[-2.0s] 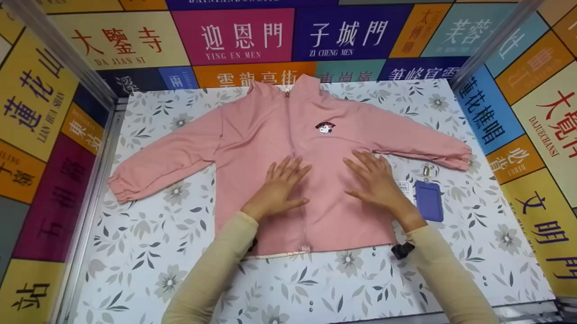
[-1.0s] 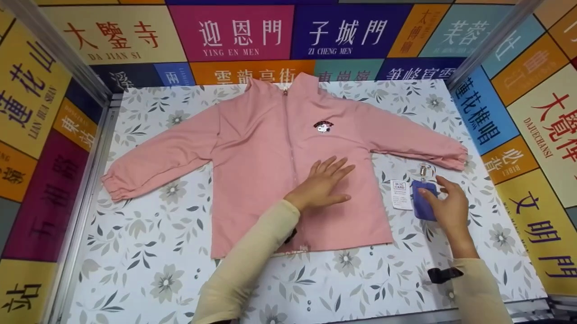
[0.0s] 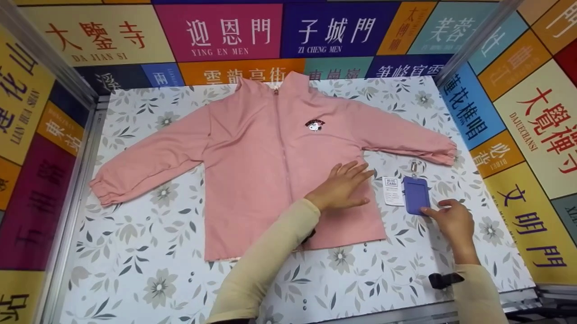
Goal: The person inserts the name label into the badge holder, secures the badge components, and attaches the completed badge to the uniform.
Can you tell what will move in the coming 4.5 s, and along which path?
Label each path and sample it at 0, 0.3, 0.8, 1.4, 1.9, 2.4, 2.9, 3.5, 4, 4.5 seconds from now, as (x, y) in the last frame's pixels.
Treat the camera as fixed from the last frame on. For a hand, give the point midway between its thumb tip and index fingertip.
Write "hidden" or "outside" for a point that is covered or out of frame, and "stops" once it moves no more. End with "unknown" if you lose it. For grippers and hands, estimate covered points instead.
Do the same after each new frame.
blue badge holder frame with clear window: (417, 195) (417, 195) (418, 196) (421, 196) (421, 193) (422, 189) (406, 180) (354, 174) (326, 173) (302, 179)
blue badge holder back cover: (417, 196) (417, 196) (418, 197) (421, 197) (421, 194) (422, 190) (406, 181) (354, 175) (326, 174) (302, 180)
metal badge clip with clear strap: (414, 167) (414, 167) (415, 168) (415, 168) (413, 166) (412, 161) (398, 150) (347, 143) (316, 142) (292, 149)
right hand: (436, 203) (433, 204) (430, 205) (431, 206) (437, 200) (443, 195) (424, 189) (373, 182) (344, 179) (322, 183)

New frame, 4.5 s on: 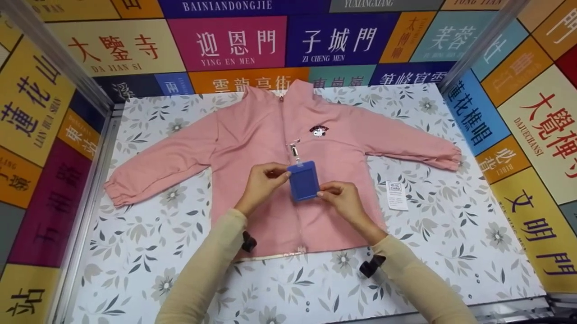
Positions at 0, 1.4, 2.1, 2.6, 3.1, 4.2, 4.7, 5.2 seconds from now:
blue badge holder frame with clear window: (304, 181) (292, 173) (293, 173) (291, 173) (290, 171) (287, 171) (289, 175) (289, 178)
blue badge holder back cover: (304, 182) (292, 173) (293, 173) (291, 173) (290, 171) (287, 171) (289, 175) (289, 178)
metal badge clip with clear strap: (295, 152) (294, 154) (305, 160) (307, 159) (306, 158) (306, 152) (305, 155) (305, 158)
left hand: (297, 167) (290, 171) (291, 171) (291, 169) (291, 165) (294, 155) (297, 153) (300, 156)
right hand: (325, 187) (311, 160) (307, 158) (307, 158) (307, 154) (308, 148) (308, 150) (307, 154)

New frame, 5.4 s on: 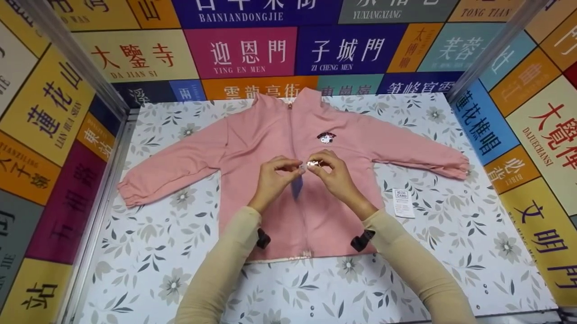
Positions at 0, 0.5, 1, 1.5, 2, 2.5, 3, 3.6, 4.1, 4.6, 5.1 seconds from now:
blue badge holder frame with clear window: (297, 183) (294, 184) (295, 183) (295, 180) (296, 178) (296, 176) stops
blue badge holder back cover: (297, 183) (294, 184) (295, 183) (295, 180) (296, 178) (296, 176) stops
left hand: (308, 162) (308, 161) (309, 163) (306, 159) (306, 157) (303, 156) (302, 154) (299, 156) (301, 162) (303, 163) (303, 175)

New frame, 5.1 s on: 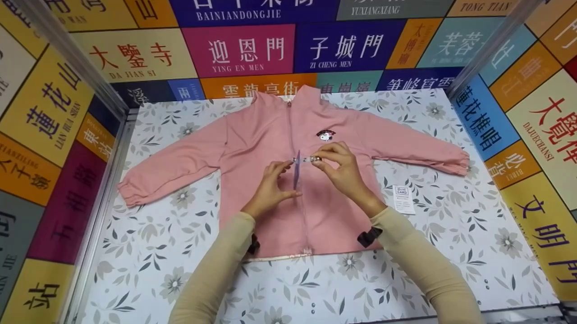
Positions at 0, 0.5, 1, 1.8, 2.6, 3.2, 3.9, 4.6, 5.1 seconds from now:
blue badge holder frame with clear window: (297, 170) (295, 172) (295, 170) (291, 172) (289, 173) (289, 173) (287, 170) (284, 174) (286, 175)
blue badge holder back cover: (297, 170) (295, 172) (295, 170) (291, 172) (289, 173) (289, 173) (287, 170) (284, 174) (286, 175)
metal badge clip with clear strap: (313, 159) (311, 161) (319, 158) (323, 165) (323, 167) (323, 168) (324, 168) (325, 161) (325, 158)
left hand: (303, 173) (305, 176) (295, 177) (281, 172) (280, 172) stops
right hand: (317, 155) (315, 157) (324, 155) (329, 160) (327, 163) (326, 164) (327, 164) (331, 156) (331, 153)

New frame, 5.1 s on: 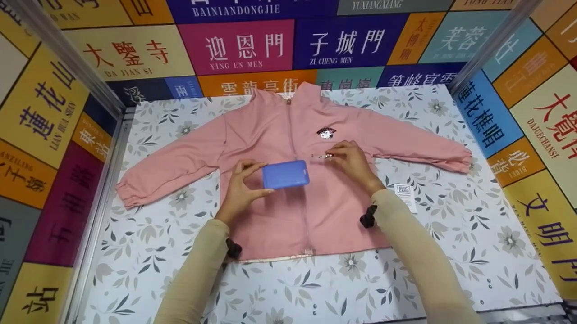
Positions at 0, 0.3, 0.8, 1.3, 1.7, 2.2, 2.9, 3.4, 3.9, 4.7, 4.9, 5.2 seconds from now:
blue badge holder back cover: (286, 175) (287, 176) (286, 176) (288, 178) (288, 178) (288, 177) (290, 175) (291, 175) (293, 176) (295, 181) stops
right hand: (332, 151) (332, 149) (331, 150) (331, 151) (331, 151) (332, 144) (313, 153) (311, 172) (312, 173) (315, 177) stops

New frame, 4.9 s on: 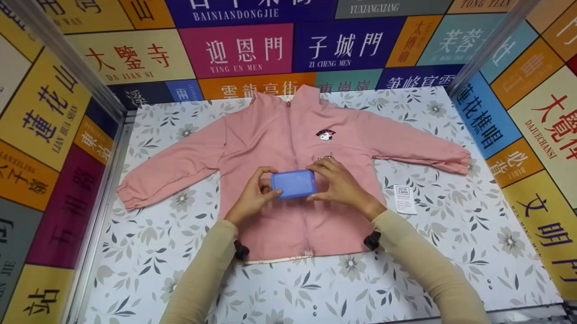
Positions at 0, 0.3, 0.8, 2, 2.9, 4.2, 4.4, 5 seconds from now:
blue badge holder frame with clear window: (293, 184) (291, 184) (292, 183) (292, 183) (293, 184) (283, 183) stops
blue badge holder back cover: (294, 184) (295, 183) (298, 182) (300, 182) (302, 182) (316, 179) (320, 177) (325, 174)
right hand: (314, 179) (314, 179) (315, 179) (318, 179) (319, 179) (334, 175) (339, 174) (343, 170)

